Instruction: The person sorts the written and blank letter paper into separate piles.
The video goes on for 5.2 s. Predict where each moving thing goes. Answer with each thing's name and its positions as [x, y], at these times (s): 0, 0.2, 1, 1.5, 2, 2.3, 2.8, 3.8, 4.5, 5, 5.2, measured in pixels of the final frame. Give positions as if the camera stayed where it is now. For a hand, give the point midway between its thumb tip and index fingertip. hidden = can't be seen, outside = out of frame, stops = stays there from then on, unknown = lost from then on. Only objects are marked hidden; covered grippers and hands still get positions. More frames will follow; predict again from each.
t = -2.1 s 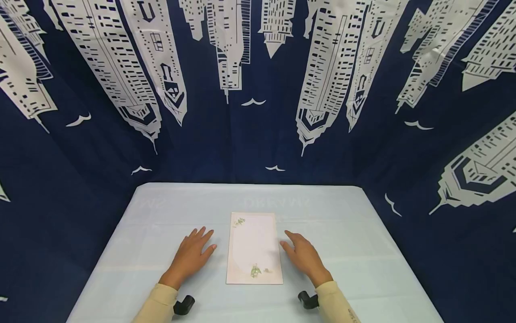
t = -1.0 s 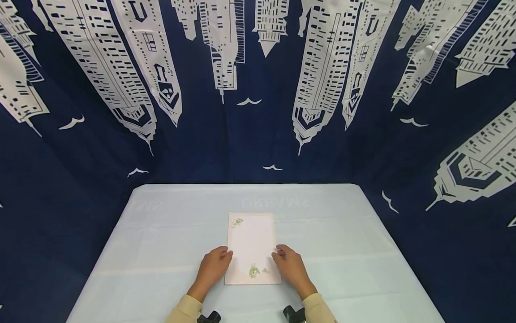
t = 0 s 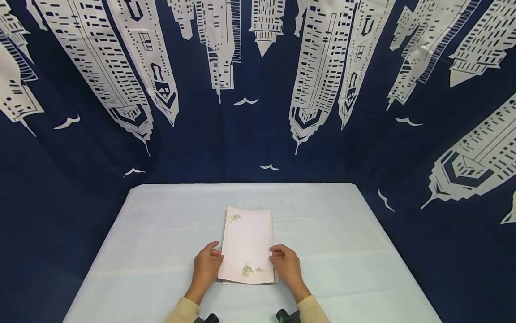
blank floral letter paper: [248, 245] [240, 240] [192, 247] [189, 248] [181, 244] stops
written floral letter paper: hidden [255, 243] [255, 243] [255, 243] [255, 243] [255, 243] [255, 243] [266, 244] [301, 246] stops
left hand: [226, 250] [218, 251] [169, 255] [163, 260] [184, 252] [214, 249] [234, 252] [249, 251] [286, 250] [286, 258] [284, 252]
right hand: [276, 254] [271, 250] [223, 247] [219, 254] [240, 248] [267, 243] [277, 252] [297, 249] [335, 253] [333, 251] [333, 249]

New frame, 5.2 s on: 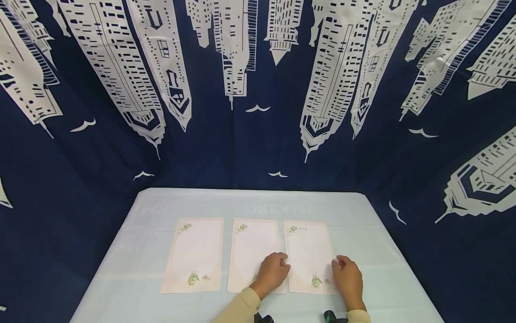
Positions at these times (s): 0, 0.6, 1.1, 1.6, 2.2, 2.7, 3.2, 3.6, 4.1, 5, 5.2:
blank floral letter paper: [256, 254] [256, 254] [256, 254] [256, 254] [252, 255] [224, 247] [199, 251] [197, 253] stops
left hand: [292, 262] [252, 246] [237, 253] [241, 255] [230, 253] [201, 248] [174, 254] [173, 256] [187, 252] [240, 252] [241, 252]
right hand: [343, 260] [306, 256] [287, 257] [283, 259] [280, 257] [251, 250] [228, 252] [226, 257] [242, 255] [282, 260] [282, 261]

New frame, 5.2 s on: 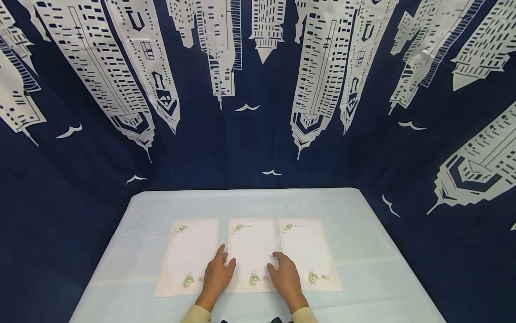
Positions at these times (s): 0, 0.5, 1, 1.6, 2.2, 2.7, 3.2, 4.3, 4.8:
written floral letter paper: [252, 254] [250, 257] [271, 251] [300, 254] [306, 256] stops
left hand: [235, 252] [229, 252] [253, 252] [283, 256] [290, 257] [247, 252] [224, 257] [232, 263] [221, 261]
right hand: [277, 259] [281, 257] [304, 253] [333, 256] [340, 259] [319, 256] [284, 260] [281, 258] [271, 255]

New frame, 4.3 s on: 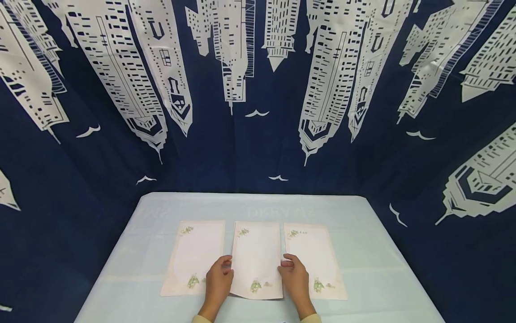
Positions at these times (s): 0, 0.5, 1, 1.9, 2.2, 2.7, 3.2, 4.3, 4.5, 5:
blank floral letter paper: [257, 260] [248, 253] [221, 250] [197, 255] stops
written floral letter paper: hidden hidden [260, 254] [260, 254] [260, 254] [260, 254] [260, 254] [259, 260] [264, 258] [290, 254]
left hand: [238, 265] [227, 263] [199, 260] [172, 266] [175, 264] [220, 260] [239, 260] [239, 261] [245, 262] [271, 257]
right hand: [287, 262] [276, 259] [249, 252] [229, 257] [238, 258] [266, 258] [282, 265] [287, 264] [292, 262] [323, 264]

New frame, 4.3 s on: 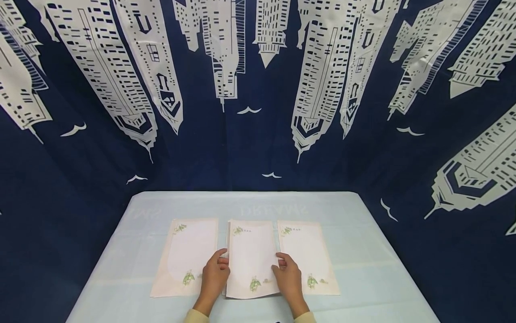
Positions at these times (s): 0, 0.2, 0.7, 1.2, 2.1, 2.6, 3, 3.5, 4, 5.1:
written floral letter paper: [252, 258] [257, 257] [284, 252] [303, 253] [308, 255] stops
blank floral letter paper: hidden [251, 256] [251, 256] [251, 256] [251, 256] [251, 256] [251, 256] [251, 256] [250, 257] [210, 252]
left hand: [233, 259] [239, 260] [265, 255] [285, 253] [285, 256] [248, 255] [237, 257] [236, 257] [234, 257] [188, 258]
right hand: [280, 261] [285, 259] [316, 260] [337, 262] [337, 259] [289, 258] [278, 261] [276, 262] [278, 261] [241, 254]

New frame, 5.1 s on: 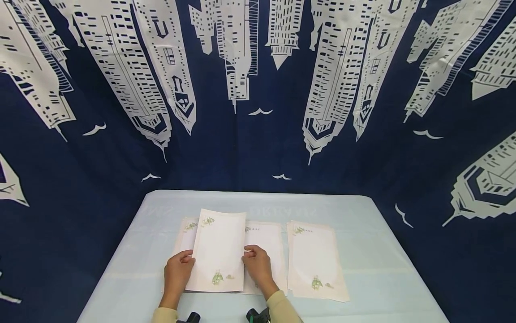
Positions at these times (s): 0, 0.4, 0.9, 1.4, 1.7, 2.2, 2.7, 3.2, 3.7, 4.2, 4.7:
blank floral letter paper: [219, 251] [203, 254] stops
written floral letter paper: [268, 242] [268, 242] [268, 242] [268, 242] [268, 242] [268, 242] [268, 242] [262, 259] [276, 257] [300, 254] [316, 257]
left hand: [198, 256] [183, 259] [176, 259] [191, 254] [225, 257] [244, 260] [245, 260] [241, 260] [256, 260] [281, 255] [296, 258]
right hand: [250, 254] [234, 256] [230, 258] [258, 257] [282, 262] [288, 267] [286, 268] [290, 266] [305, 263] [332, 263] [349, 266]

